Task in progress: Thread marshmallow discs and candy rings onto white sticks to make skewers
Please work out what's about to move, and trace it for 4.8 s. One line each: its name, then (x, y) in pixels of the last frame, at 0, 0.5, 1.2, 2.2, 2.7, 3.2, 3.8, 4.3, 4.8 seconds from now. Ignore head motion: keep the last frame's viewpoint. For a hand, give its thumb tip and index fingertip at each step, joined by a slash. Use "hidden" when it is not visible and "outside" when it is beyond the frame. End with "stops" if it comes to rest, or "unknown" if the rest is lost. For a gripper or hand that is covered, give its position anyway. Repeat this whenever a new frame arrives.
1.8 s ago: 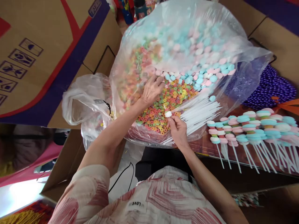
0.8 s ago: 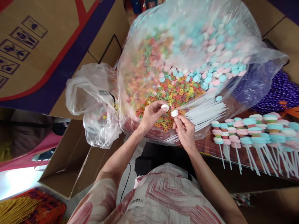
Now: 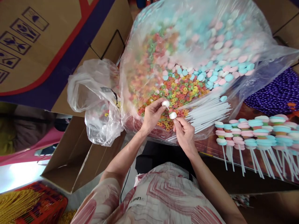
white stick skewer with marshmallows: (173, 116) (172, 115) (172, 115) (184, 116) (179, 116) (176, 116) (173, 115) (170, 114) (168, 113)
white and pink marshmallow disc: (165, 104) (168, 107) (171, 110) (181, 108) (175, 111) (172, 111) (169, 109) stops
orange-red candy ring: hidden hidden hidden (175, 103) (172, 106) (170, 107) (167, 105) (169, 106) (170, 106)
left hand: (168, 106)/(166, 101) (167, 109)/(170, 105) (169, 113)/(173, 109) (175, 104)/(176, 102) (175, 108)/(173, 106) (170, 104)/(169, 101) (168, 100)/(170, 104) (166, 100)/(169, 105) (169, 102)/(171, 106)
right hand: (174, 120)/(171, 125) (172, 120)/(172, 127) (171, 117)/(171, 126) (185, 121)/(180, 123) (181, 122)/(177, 124) (178, 122)/(175, 125) (174, 121)/(173, 126) (172, 119)/(170, 125) (169, 116)/(169, 122)

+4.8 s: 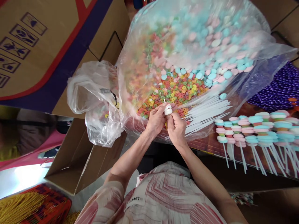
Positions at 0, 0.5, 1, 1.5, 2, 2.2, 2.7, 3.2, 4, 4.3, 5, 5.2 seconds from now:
white stick skewer with marshmallows: (168, 112) (174, 113) (173, 113) (173, 113) (173, 114) (180, 111) (185, 109) (181, 110) (169, 116) stops
white and pink marshmallow disc: (168, 108) (172, 108) (170, 108) (170, 108) (170, 108) (178, 104) (184, 102) (180, 103) (166, 110) stops
pale blue and pink marshmallow disc: hidden hidden hidden hidden hidden (168, 82) (177, 112) (174, 112) (160, 101) (163, 103) (163, 104) (165, 106)
orange-red candy ring: (169, 105) (170, 106) (169, 105) (168, 105) (168, 105) (177, 101) (184, 98) (180, 99) (164, 107) (165, 108) hidden hidden
left hand: (169, 101)/(170, 105) (158, 87)/(162, 86) (168, 78)/(166, 71) (169, 75)/(166, 74) (168, 75)/(166, 75) (170, 85)/(169, 81) (180, 117)/(180, 110) (176, 115)/(177, 110) (162, 103)/(161, 99) (162, 106)/(163, 99) (163, 106)/(165, 102) (163, 107)/(166, 104)
right hand: (169, 115)/(169, 122) (175, 116)/(175, 124) (174, 117)/(174, 125) (174, 118)/(174, 125) (174, 117)/(174, 125) (179, 114)/(177, 122) (180, 113)/(179, 116) (177, 113)/(178, 118) (171, 122)/(169, 125) (172, 122)/(171, 126) stops

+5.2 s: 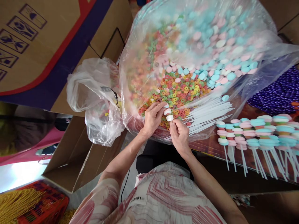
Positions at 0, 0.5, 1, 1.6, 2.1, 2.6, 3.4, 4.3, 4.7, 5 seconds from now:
white stick skewer with marshmallows: (169, 116) (168, 115) (168, 114) (170, 114) (180, 118) (285, 141) hidden hidden hidden hidden
white and pink marshmallow disc: (167, 112) (167, 111) (166, 109) (169, 111) (178, 115) hidden hidden hidden hidden hidden
pale blue and pink marshmallow disc: (166, 106) (166, 107) (164, 104) (165, 105) (175, 110) hidden hidden hidden hidden hidden
thin white stick: hidden hidden hidden hidden hidden hidden hidden (192, 126) (184, 112) (180, 115)
left hand: (164, 108)/(168, 104) (164, 108)/(167, 105) (163, 105)/(162, 98) (168, 107)/(167, 103) (170, 108)/(166, 105) (166, 107)/(163, 104) (155, 91)/(159, 91) unknown
right hand: (171, 122)/(171, 128) (169, 119)/(169, 125) (171, 121)/(167, 123) (173, 120)/(170, 126) (184, 127)/(179, 131) (294, 148)/(292, 146) (201, 117)/(192, 113) (197, 122)/(190, 117) (184, 123)/(179, 122) (181, 124)/(176, 122)

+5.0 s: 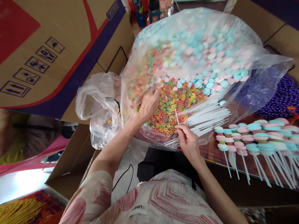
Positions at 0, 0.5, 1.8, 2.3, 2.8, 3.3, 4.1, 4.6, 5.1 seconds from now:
thin white stick: (178, 121) (182, 117) (190, 104) (180, 111) (170, 122) (168, 123) (179, 122) stops
pink marshmallow disc: hidden hidden (171, 110) (168, 111) (162, 108) (163, 111) (178, 118) stops
light blue marshmallow disc: hidden (172, 98) (178, 111) (168, 113) (162, 110) (164, 112) (178, 120) stops
left hand: (156, 97)/(160, 97) (172, 94)/(172, 94) (172, 110)/(171, 108) (171, 112)/(167, 106) (164, 110)/(163, 105) (164, 112)/(164, 109) (170, 107)/(174, 104) (171, 106)/(174, 103) (169, 106)/(173, 107)
right hand: (179, 130)/(174, 128) (182, 126)/(177, 123) (179, 111)/(177, 111) (181, 119)/(179, 107) (174, 131)/(167, 122) (167, 126)/(162, 125) (177, 121)/(175, 129) (176, 123)/(175, 130) (176, 123)/(173, 124)

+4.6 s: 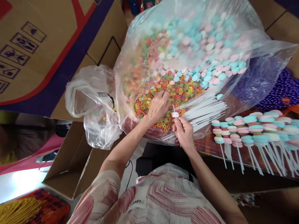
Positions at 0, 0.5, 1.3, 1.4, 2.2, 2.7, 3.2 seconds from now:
yellow candy ring: hidden hidden (173, 102) (172, 102) (166, 102) (166, 103) (171, 105)
left hand: (168, 100)/(171, 98) (166, 100)/(170, 102) (173, 104)/(172, 104) (173, 104)/(172, 104) (169, 100)/(167, 101) (170, 102)/(165, 104) (168, 104)/(165, 103)
right hand: (174, 118)/(173, 125) (174, 118)/(170, 119) (174, 118)/(170, 120) (175, 118)/(170, 119) (174, 120)/(171, 122) stops

